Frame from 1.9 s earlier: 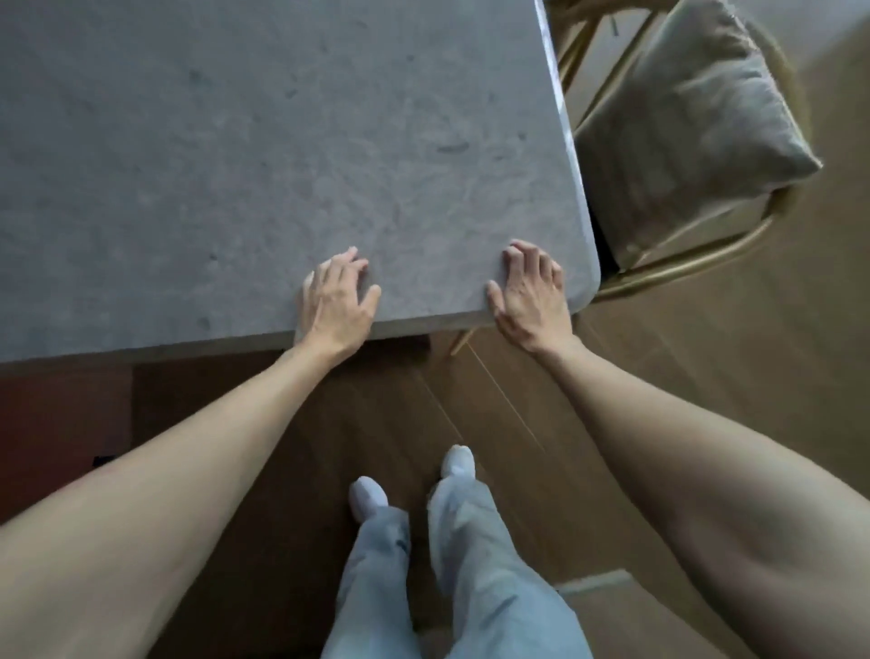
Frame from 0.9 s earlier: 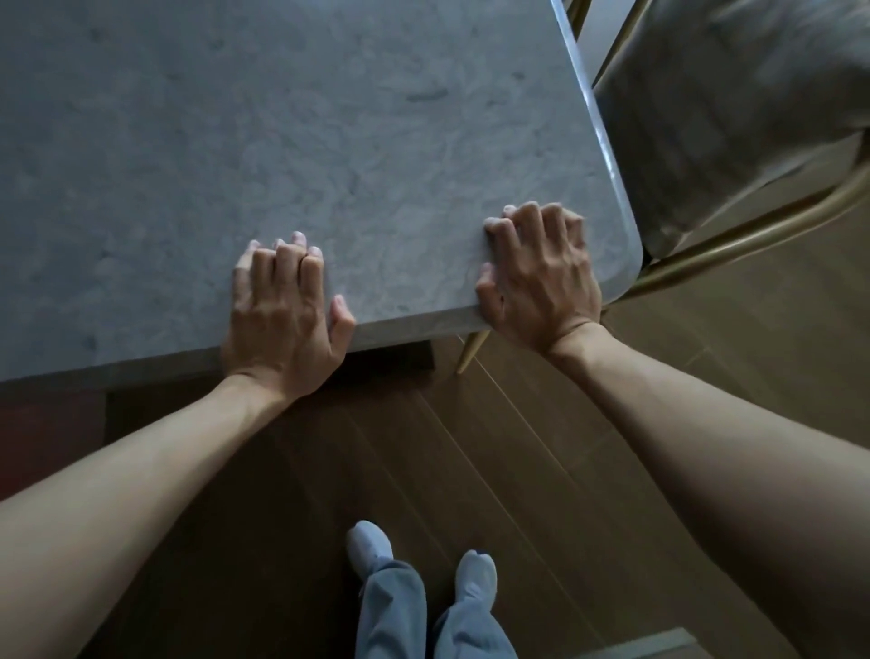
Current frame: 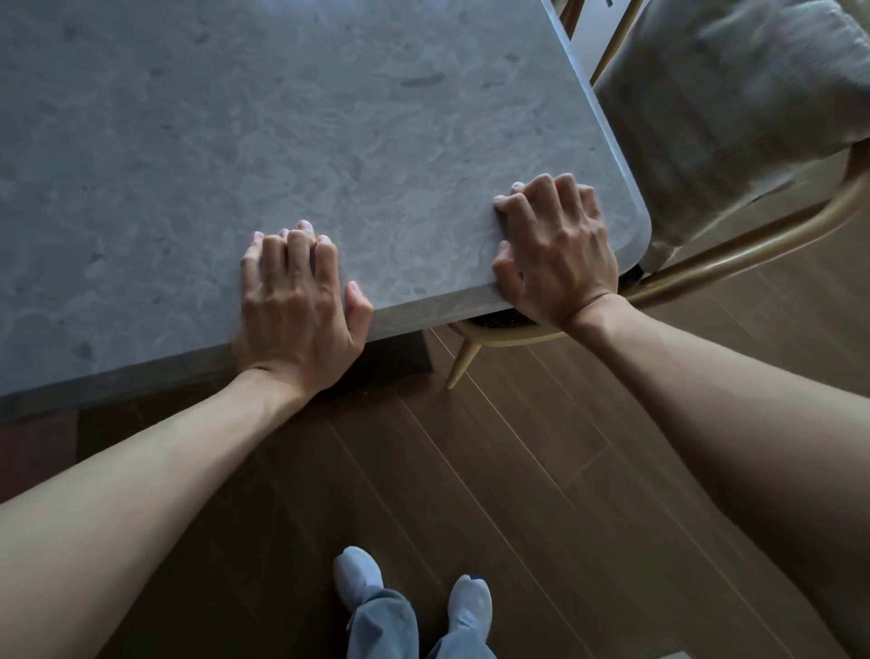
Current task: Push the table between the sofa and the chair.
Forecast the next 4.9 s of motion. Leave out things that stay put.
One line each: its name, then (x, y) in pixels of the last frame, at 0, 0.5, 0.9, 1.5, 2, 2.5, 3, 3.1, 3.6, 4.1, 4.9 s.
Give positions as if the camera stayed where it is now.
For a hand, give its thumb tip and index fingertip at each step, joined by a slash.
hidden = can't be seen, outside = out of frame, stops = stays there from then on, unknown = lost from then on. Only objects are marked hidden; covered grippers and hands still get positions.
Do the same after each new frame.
grey marble table: (258, 136) (262, 131) (271, 138) (251, 104) (212, 140) stops
left hand: (343, 284)/(309, 249) (358, 266)/(324, 236) (368, 253)/(336, 229) (377, 254)/(339, 233) unknown
right hand: (503, 243)/(515, 210) (515, 223)/(522, 188) (520, 207)/(527, 172) (514, 200)/(526, 170) outside unknown

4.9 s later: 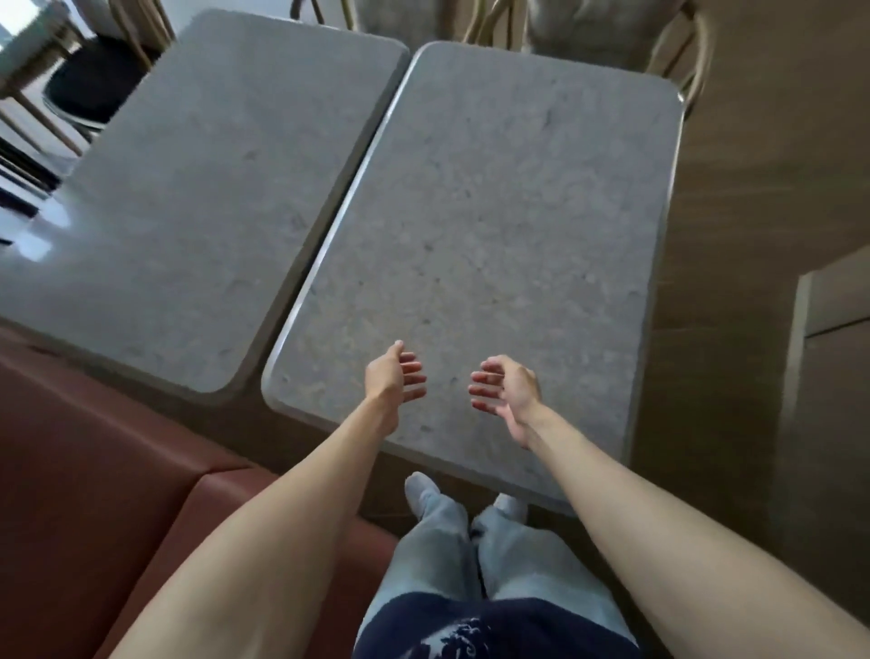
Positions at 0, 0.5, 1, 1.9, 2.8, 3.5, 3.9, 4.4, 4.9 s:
grey marble table: (496, 238) (496, 238) (501, 260) (481, 254) (470, 272) (483, 252) stops
left hand: (401, 347)/(420, 364) (352, 415)/(367, 441) (321, 380)/(348, 401) (312, 393)/(333, 414) (311, 402)/(331, 421) (311, 291)/(309, 299) (559, 165)/(583, 170) outside outside
right hand: (488, 366)/(478, 373) (451, 448)/(434, 477) (489, 444)/(478, 448) (476, 448)/(469, 454) (472, 456)/(466, 464) (495, 431)/(490, 455) (732, 178)/(697, 178) outside outside

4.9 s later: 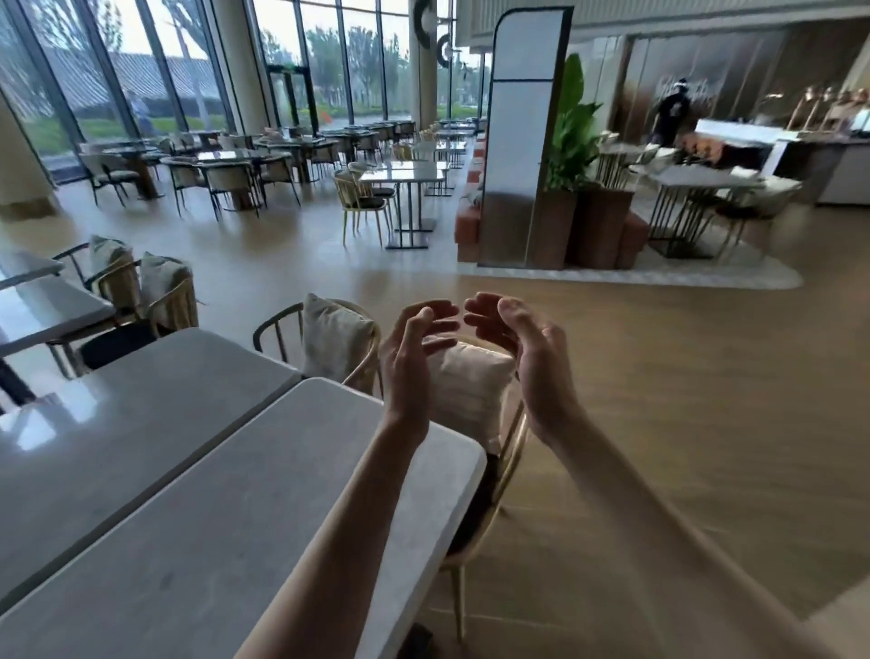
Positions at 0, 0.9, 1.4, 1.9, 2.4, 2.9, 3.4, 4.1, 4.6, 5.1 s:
grey marble table: (258, 523) (258, 523) (282, 554) (287, 546) (291, 538) (291, 539) (291, 542) (292, 548) stops
left hand: (423, 314)/(447, 309) (436, 334)/(434, 334) (424, 497)/(396, 497) stops
right hand: (505, 304)/(474, 300) (468, 316)/(458, 320) (442, 456)/(434, 435) stops

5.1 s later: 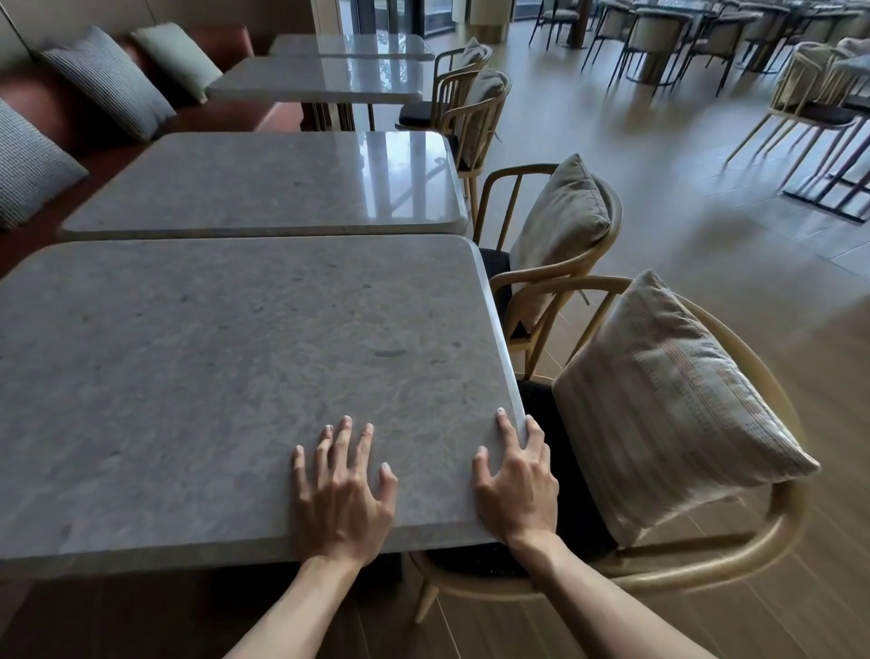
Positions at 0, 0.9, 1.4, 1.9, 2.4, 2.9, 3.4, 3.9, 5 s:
left hand: (382, 471)/(366, 438) (386, 465)/(368, 433) (392, 460)/(371, 425) (394, 457)/(374, 423) (397, 451)/(377, 422) (393, 427)/(374, 398) outside outside outside
right hand: (479, 448)/(501, 410) (481, 441)/(505, 403) (484, 438)/(506, 400) (485, 432)/(507, 396) (488, 427)/(508, 390) (487, 427)/(509, 385) outside outside outside

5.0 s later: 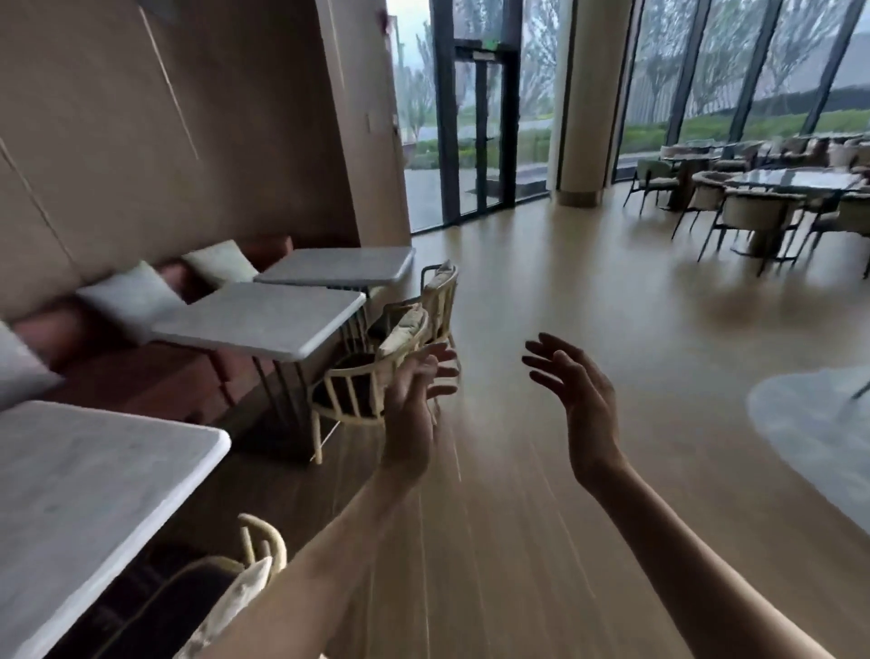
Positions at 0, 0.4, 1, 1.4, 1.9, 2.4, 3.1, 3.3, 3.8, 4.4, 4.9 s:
left hand: (431, 356)/(448, 346) (416, 281)/(427, 277) (461, 215)/(465, 217) (454, 192)/(458, 193) (439, 178)/(442, 177) (400, 189)/(400, 195) (374, 205)/(374, 211) (387, 216)/(386, 225) (403, 247)/(405, 251) stops
right hand: (551, 353)/(533, 334) (472, 273)/(461, 269) (490, 203)/(483, 201) (479, 182)/(474, 182) (458, 169)/(454, 171) (423, 174)/(417, 177) (378, 192)/(378, 193) (377, 209)/(376, 212) (395, 243)/(390, 247) (394, 248)/(389, 251) (394, 252)/(388, 255)

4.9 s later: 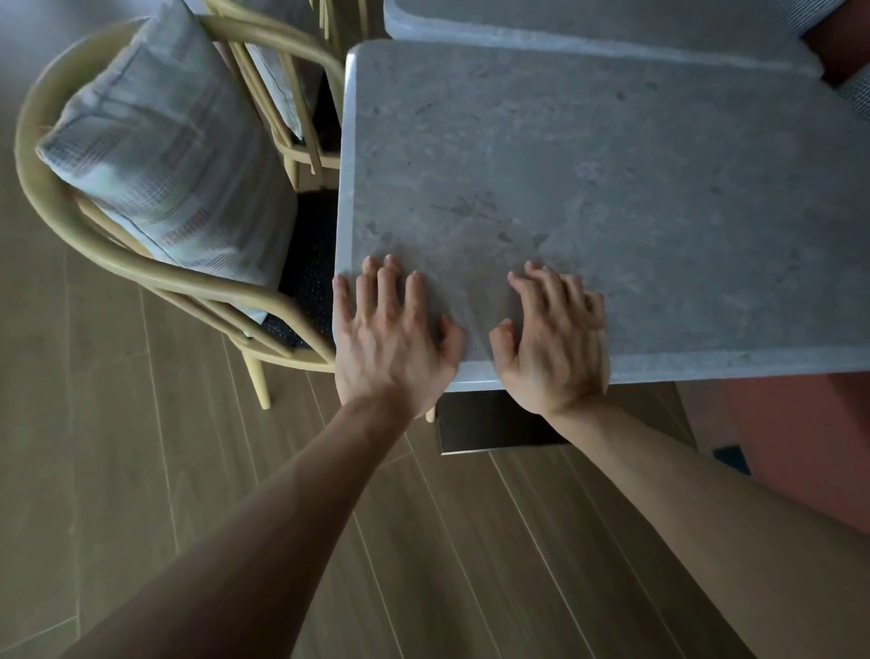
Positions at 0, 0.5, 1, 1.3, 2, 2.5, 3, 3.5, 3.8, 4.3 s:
grey marble table: (618, 211) (621, 197) (614, 193) (613, 194) (662, 193) stops
left hand: (440, 317)/(405, 292) (428, 296)/(400, 273) (422, 278)/(396, 254) (422, 280)/(396, 258) (628, 52)/(591, 75) unknown
right hand: (508, 322)/(521, 285) (496, 306)/(511, 273) (489, 287)/(505, 256) (491, 290)/(506, 256) (744, 154)/(709, 159) unknown

